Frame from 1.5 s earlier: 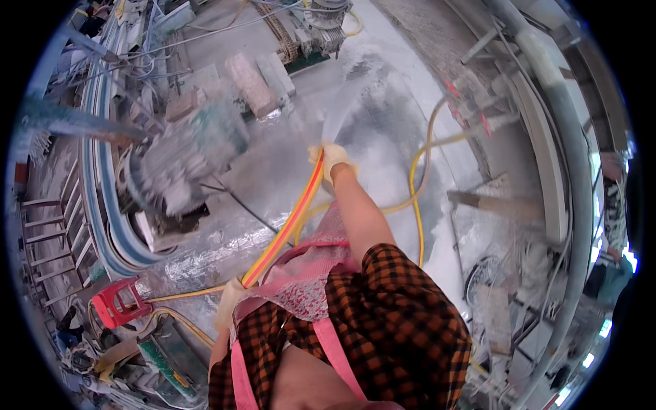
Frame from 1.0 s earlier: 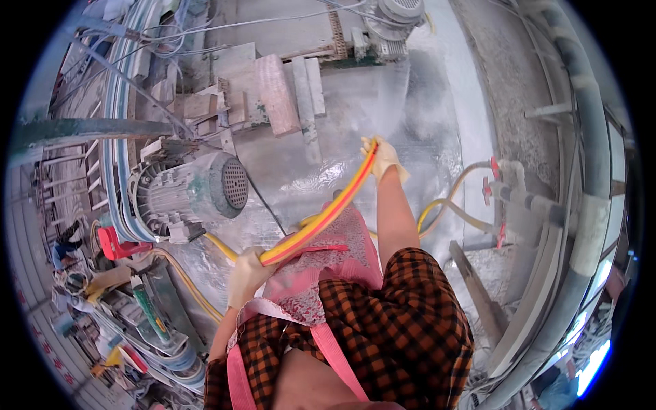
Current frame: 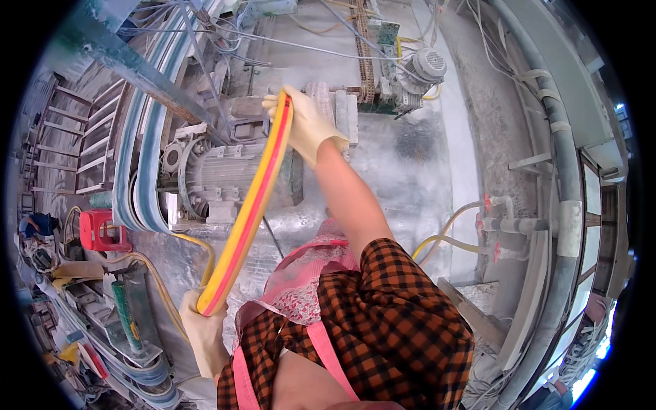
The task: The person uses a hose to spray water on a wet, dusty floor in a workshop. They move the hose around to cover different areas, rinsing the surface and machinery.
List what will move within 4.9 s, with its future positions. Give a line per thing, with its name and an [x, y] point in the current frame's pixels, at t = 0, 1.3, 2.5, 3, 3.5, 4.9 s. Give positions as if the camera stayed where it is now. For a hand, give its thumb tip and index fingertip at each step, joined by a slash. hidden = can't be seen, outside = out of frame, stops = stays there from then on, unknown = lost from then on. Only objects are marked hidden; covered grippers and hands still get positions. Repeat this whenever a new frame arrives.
yellow hose with red stripe: [254, 203] [289, 150] [266, 137] [280, 131] [278, 110] [282, 113]
left hand: [219, 296]/[214, 298] [242, 242]/[230, 236] [237, 222]/[229, 230] [238, 220]/[228, 226] [241, 221]/[228, 224] [251, 216]/[242, 229]
right hand: [290, 85]/[271, 98] [325, 78]/[309, 85] [301, 71]/[286, 77] [331, 68]/[313, 71] [322, 38]/[304, 41] [320, 42]/[302, 44]

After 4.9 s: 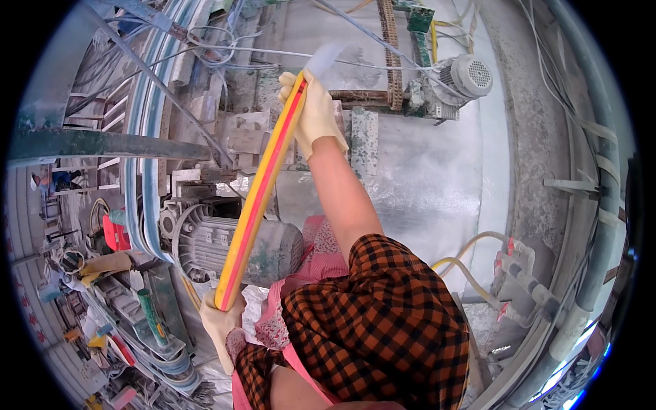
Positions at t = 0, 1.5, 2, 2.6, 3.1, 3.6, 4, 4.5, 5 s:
yellow hose with red stripe: [259, 192] [263, 176] [264, 173] [263, 170] [272, 173] [275, 180] [276, 179] [280, 184] [280, 184]
left hand: [237, 289]/[232, 295] [245, 275]/[240, 284] [248, 272]/[240, 285] [247, 273]/[240, 284] [251, 274]/[244, 284] stops
right hand: [312, 73]/[290, 76] [295, 55]/[283, 61] [293, 50]/[276, 58] [282, 42]/[268, 50] [287, 59]/[278, 62] [300, 67]/[290, 69] [302, 63]/[292, 65] [313, 78]/[304, 78] [313, 75]/[305, 74]

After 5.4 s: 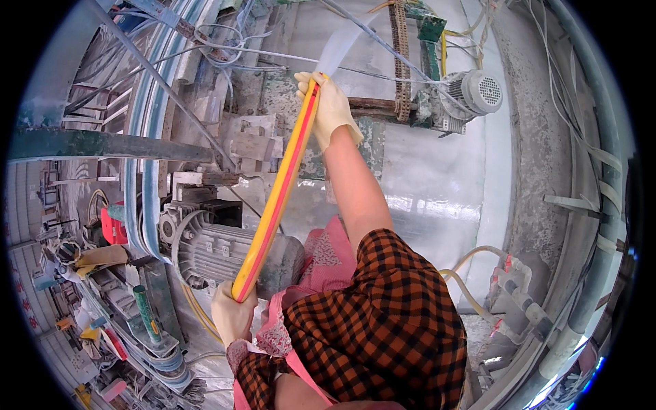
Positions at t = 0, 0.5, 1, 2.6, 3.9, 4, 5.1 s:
yellow hose with red stripe: [280, 191] [273, 186] [278, 195] [286, 197] [285, 199] [284, 199] [294, 220]
left hand: [251, 285]/[242, 293] [251, 284]/[242, 293] [253, 285]/[243, 293] [253, 285]/[242, 291] [248, 298]/[240, 297] [248, 299]/[239, 298] [248, 309]/[239, 303]
right hand: [318, 76]/[309, 76] [308, 65]/[294, 66] [319, 81]/[307, 80] [334, 94]/[324, 91] [335, 84]/[319, 81] [335, 85]/[318, 83] [341, 122]/[328, 119]

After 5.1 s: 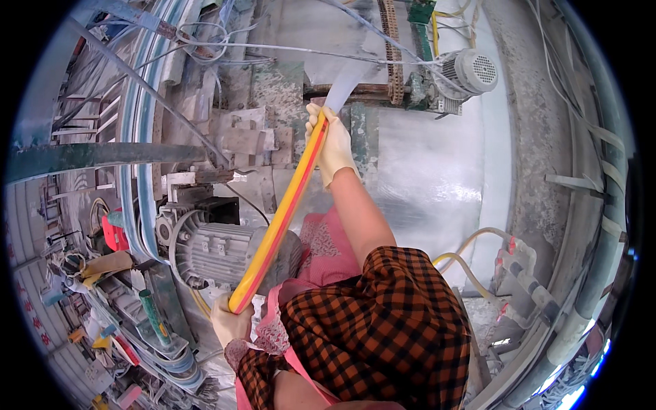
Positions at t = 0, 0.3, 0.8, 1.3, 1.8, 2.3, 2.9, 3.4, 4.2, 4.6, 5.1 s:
yellow hose with red stripe: [286, 210] [288, 211] [290, 211] [291, 209] [290, 207] [262, 210] [250, 197] [254, 194] [284, 195] [284, 193] [301, 206]
left hand: [246, 303]/[237, 297] [249, 301]/[239, 295] [249, 295]/[241, 294] [259, 299]/[245, 292] [256, 299]/[248, 294] [230, 300]/[226, 292] [212, 291]/[211, 286] [218, 287]/[215, 282] [244, 284]/[235, 277] [248, 283]/[237, 278] [245, 292]/[239, 279]
right hand: [328, 108]/[314, 106] [328, 112]/[314, 111] [326, 111]/[313, 111] [325, 106]/[312, 106] [325, 104]/[313, 103] [325, 111]/[314, 108] [326, 105]/[315, 101] [329, 95]/[318, 92] [334, 93]/[323, 92] [326, 88]/[315, 89] [358, 102]/[346, 100]

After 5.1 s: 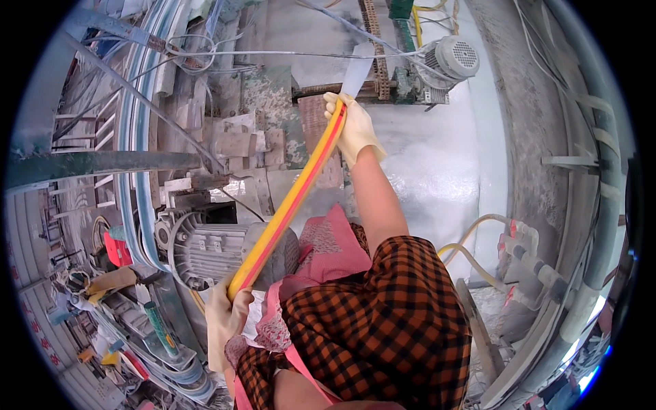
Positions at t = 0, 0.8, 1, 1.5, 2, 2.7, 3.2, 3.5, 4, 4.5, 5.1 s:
yellow hose with red stripe: [294, 199] [331, 211] [333, 212] [342, 202] [344, 199] [389, 225] [420, 160] [431, 129] [421, 124] [413, 105] [407, 94]
left hand: [245, 289]/[238, 277] [270, 302]/[260, 285] [272, 302]/[263, 286] [278, 290]/[272, 277] [287, 278]/[277, 267] [313, 307]/[312, 291] [384, 243]/[369, 234] [409, 195]/[395, 193] [411, 174]/[391, 175] [399, 164]/[382, 169] [395, 151]/[381, 157]
right hand: [343, 96]/[331, 95] [377, 103]/[364, 105] [385, 105]/[372, 106] [387, 97]/[374, 101] [391, 95]/[379, 100] [427, 73]/[417, 81] [417, 53]/[412, 59] [415, 46]/[412, 53] [411, 50]/[406, 56] [403, 32]/[397, 38] [397, 22]/[388, 29]

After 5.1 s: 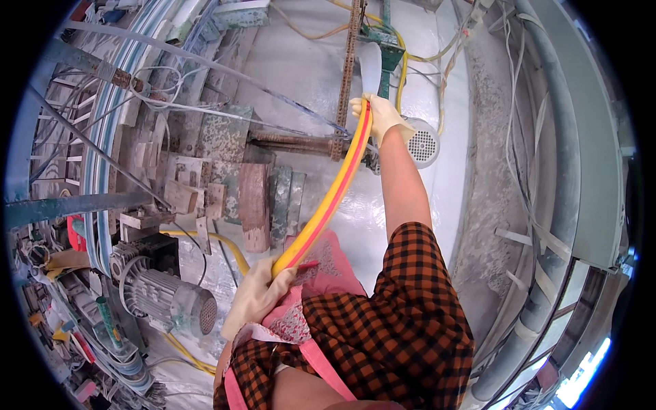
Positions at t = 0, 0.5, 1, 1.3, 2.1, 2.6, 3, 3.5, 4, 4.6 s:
yellow hose with red stripe: [336, 194] [308, 190] [302, 175] [297, 173] [293, 181] [288, 194] [329, 219] [369, 204] [374, 183] [344, 183]
left hand: [291, 270]/[286, 262] [267, 275]/[264, 268] [262, 277]/[261, 269] [258, 278]/[257, 270] [257, 284]/[256, 274] [250, 294]/[247, 280] [281, 294]/[276, 286] [319, 272]/[313, 269] [320, 253]/[314, 253] [288, 264]/[287, 260]
right hand: [365, 93]/[354, 98] [356, 88]/[346, 90] [350, 63]/[338, 65] [346, 54]/[335, 56] [343, 61]/[331, 64] [341, 85]/[329, 86] [363, 113]/[354, 117] [389, 105]/[383, 111] [390, 97]/[385, 101] [376, 83]/[364, 88]

